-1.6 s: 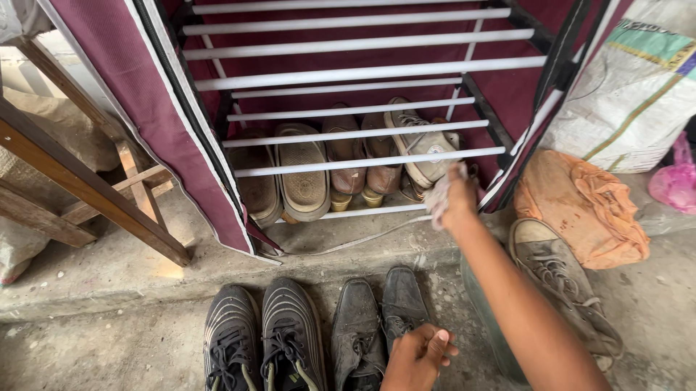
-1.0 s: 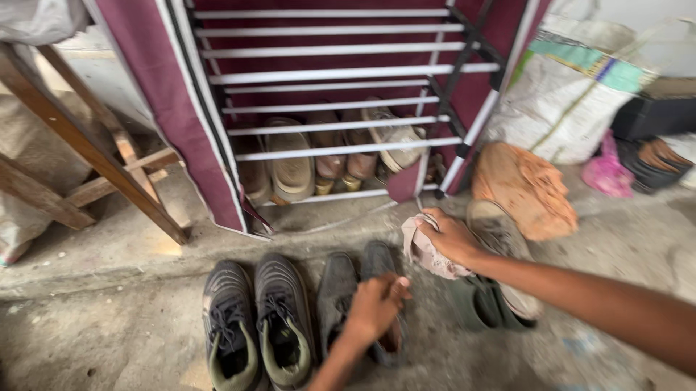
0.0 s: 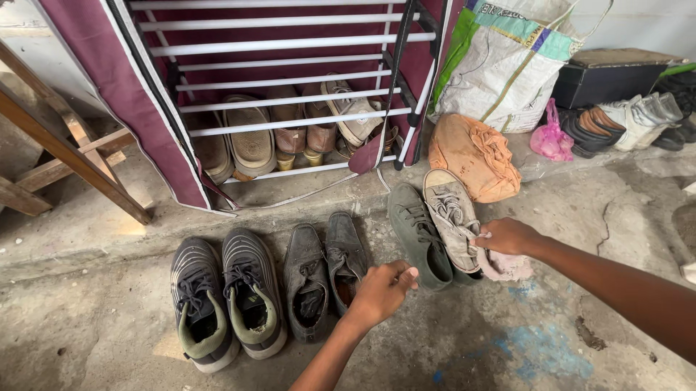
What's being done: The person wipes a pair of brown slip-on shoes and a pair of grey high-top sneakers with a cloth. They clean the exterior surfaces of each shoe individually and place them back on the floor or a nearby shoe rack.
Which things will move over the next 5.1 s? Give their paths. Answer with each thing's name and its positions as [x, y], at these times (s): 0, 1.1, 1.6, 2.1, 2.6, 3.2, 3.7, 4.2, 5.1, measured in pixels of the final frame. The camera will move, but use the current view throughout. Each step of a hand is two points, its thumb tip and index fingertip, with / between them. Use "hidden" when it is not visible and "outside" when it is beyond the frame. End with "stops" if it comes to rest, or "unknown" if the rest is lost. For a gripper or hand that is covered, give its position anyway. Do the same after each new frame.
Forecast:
pale pink cloth: [505, 264] [378, 221] [330, 190] [356, 227] [298, 210] [373, 236] [320, 202] [339, 194] [371, 182]
grey high-top sneaker: [452, 219] [361, 229] [334, 230] [332, 237] [340, 238] [341, 244] [344, 238] [351, 239] [329, 202]
left hand: [415, 270]/[412, 280] [345, 204]/[352, 190] [298, 205]/[306, 203] [304, 203]/[311, 220] [299, 217]/[299, 199] [313, 209]/[323, 216] [310, 210]/[317, 214] [315, 205]/[329, 210] [330, 208]/[325, 201]
right hand: [475, 243]/[484, 235] [371, 186]/[370, 193] [347, 209]/[328, 178] [354, 229]/[342, 227] [362, 218]/[325, 221] [377, 225]/[346, 223] [368, 209]/[334, 200] [370, 219]/[356, 217] [373, 181]/[367, 177]

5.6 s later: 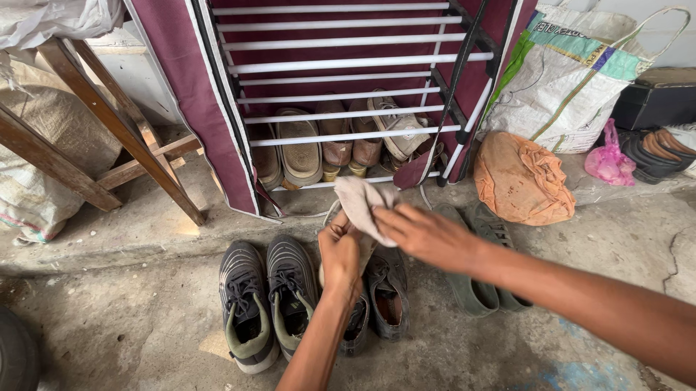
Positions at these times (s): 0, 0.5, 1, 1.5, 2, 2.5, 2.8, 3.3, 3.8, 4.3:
pale pink cloth: [363, 206] [384, 189] [381, 181] [414, 212] [380, 197] [390, 227] [364, 173] [405, 283] [400, 263] [403, 243]
grey high-top sneaker: [359, 241] [372, 251] [362, 230] [363, 223] [359, 239] [364, 218] [370, 242] [363, 224] [381, 209] [369, 222]
left hand: [360, 229]/[364, 204] [354, 210]/[356, 196] [350, 213]/[346, 195] [346, 212]/[343, 191] [344, 214]/[338, 198] [351, 212]/[352, 189] [354, 208]/[355, 190] [350, 211]/[350, 192] [391, 229]/[369, 202] [361, 215]/[355, 227]
right hand: [406, 227]/[378, 217] [394, 232]/[373, 210] [399, 203]/[387, 185] [426, 209]/[406, 197] [400, 236]/[369, 221] [403, 201]/[384, 202] [400, 209]/[371, 192] [414, 277]/[393, 276] [405, 245]/[391, 248] [410, 235]/[404, 220]

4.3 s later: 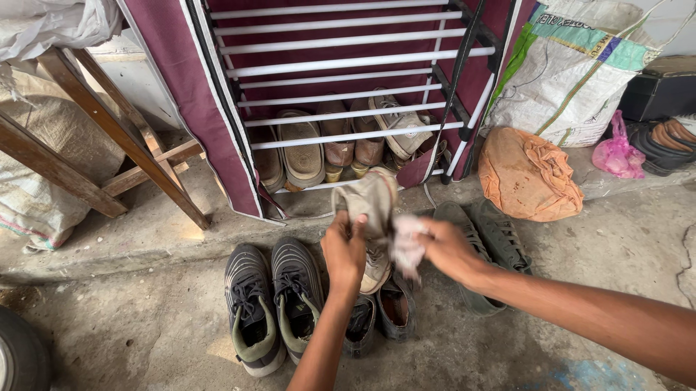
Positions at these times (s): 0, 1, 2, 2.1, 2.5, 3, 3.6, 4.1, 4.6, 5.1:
pale pink cloth: [408, 243] [395, 265] [413, 292] [401, 251] [370, 210] [404, 264] [410, 272] [413, 285] [437, 283] [448, 287]
grey high-top sneaker: [372, 223] [350, 228] [365, 233] [366, 229] [383, 262] [359, 217] [351, 225] [364, 222] [382, 245] [389, 255]
left hand: [364, 216]/[358, 228] [339, 214]/[347, 208] [346, 215]/[357, 214] [350, 217]/[362, 216] [351, 219]/[362, 213] [341, 208]/[355, 209] [332, 210]/[345, 204] [345, 214]/[356, 208] [360, 213]/[364, 225] [384, 248]/[379, 241]
right hand: [415, 235]/[408, 220] [406, 245]/[389, 243] [417, 279]/[408, 285] [413, 235]/[399, 232] [425, 242]/[385, 236] [418, 244]/[407, 251] [432, 291]/[413, 297] [410, 254]/[402, 227] [417, 244]/[428, 253] [416, 243]/[435, 250]

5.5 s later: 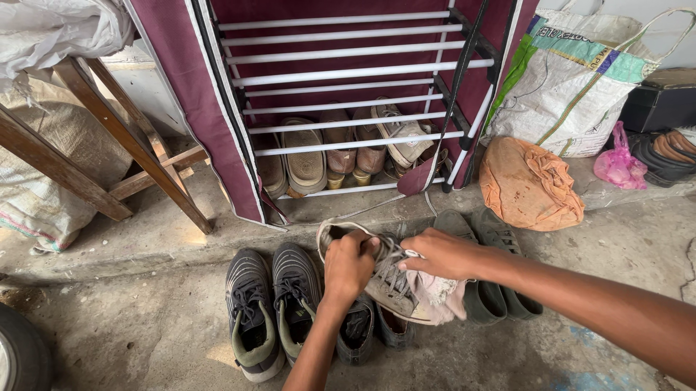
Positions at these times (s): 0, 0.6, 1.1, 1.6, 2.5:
pale pink cloth: [437, 293] [412, 232] [385, 235] [391, 235] [412, 226]
grey high-top sneaker: [383, 274] [376, 262] [373, 263] [373, 260] [357, 249]
left hand: [374, 240]/[369, 243] [364, 230]/[365, 241] [357, 229]/[361, 245] [357, 227]/[360, 243] [336, 222]/[343, 236]
right hand: [407, 268]/[417, 265] [395, 260]/[377, 224] [393, 252]/[381, 210] [412, 255]/[394, 233] [433, 233]/[416, 216]

